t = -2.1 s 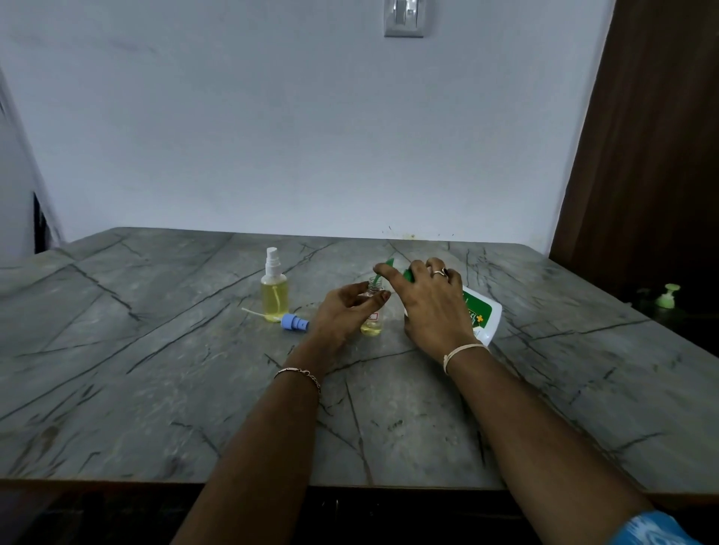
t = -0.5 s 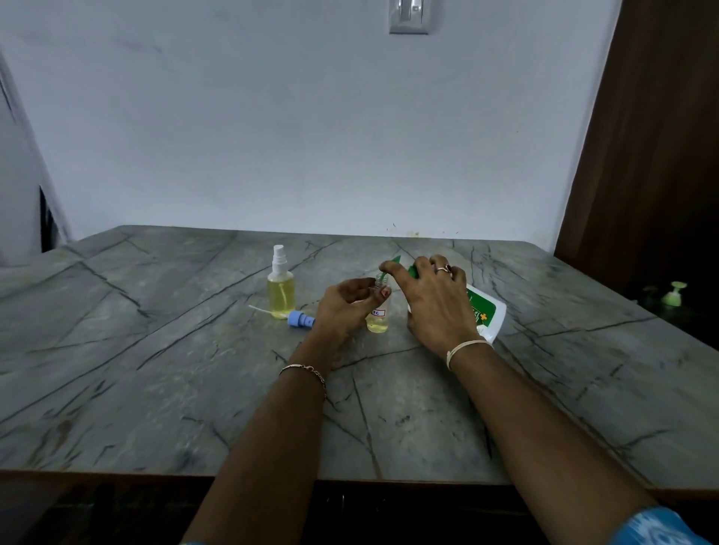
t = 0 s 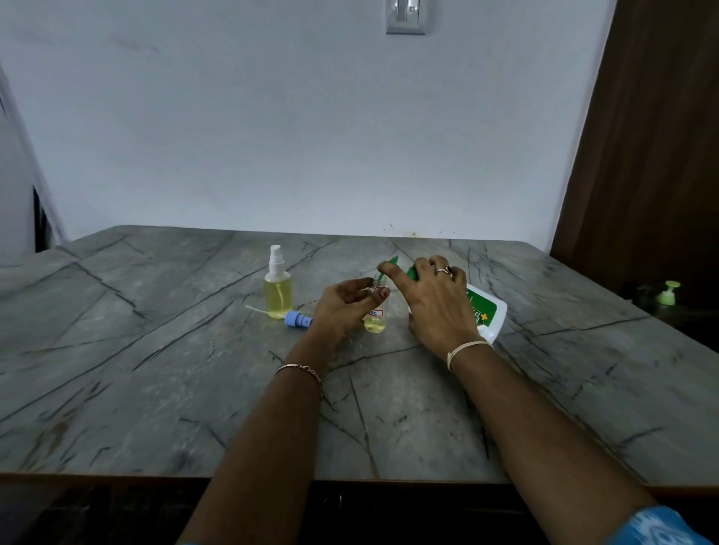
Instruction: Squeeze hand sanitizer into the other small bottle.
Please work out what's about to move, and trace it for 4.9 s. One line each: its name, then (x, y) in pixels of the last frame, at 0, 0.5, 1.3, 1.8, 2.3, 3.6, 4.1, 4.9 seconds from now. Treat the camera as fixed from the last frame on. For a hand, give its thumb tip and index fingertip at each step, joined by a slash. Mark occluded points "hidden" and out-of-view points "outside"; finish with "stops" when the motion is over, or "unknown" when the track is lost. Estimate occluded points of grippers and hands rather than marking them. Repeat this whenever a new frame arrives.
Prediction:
left hand: (387, 290)/(374, 282) (386, 291)/(373, 282) (386, 291)/(370, 281) (390, 329)/(373, 279) (391, 328)/(374, 280) (390, 324)/(373, 278) stops

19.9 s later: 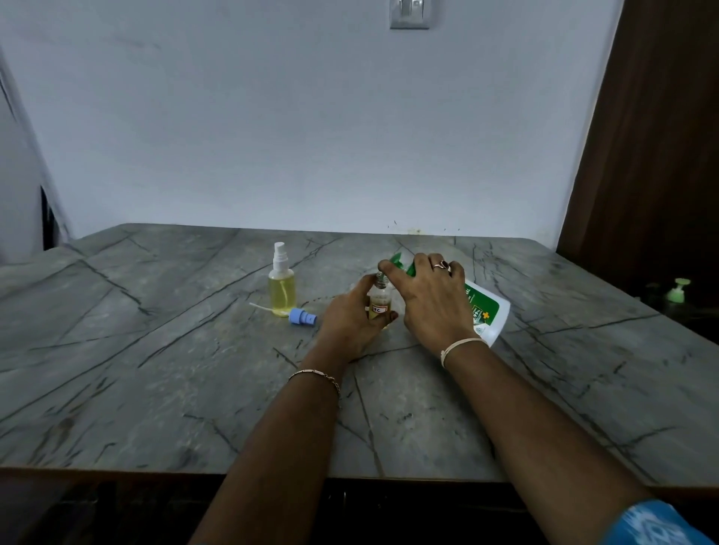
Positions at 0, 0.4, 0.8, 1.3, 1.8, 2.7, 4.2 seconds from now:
right hand: (410, 295)/(388, 257) (419, 301)/(386, 255) (411, 299)/(388, 259) (414, 300)/(391, 256) (396, 306)/(385, 245) (413, 310)/(391, 248) (407, 304)/(391, 249)

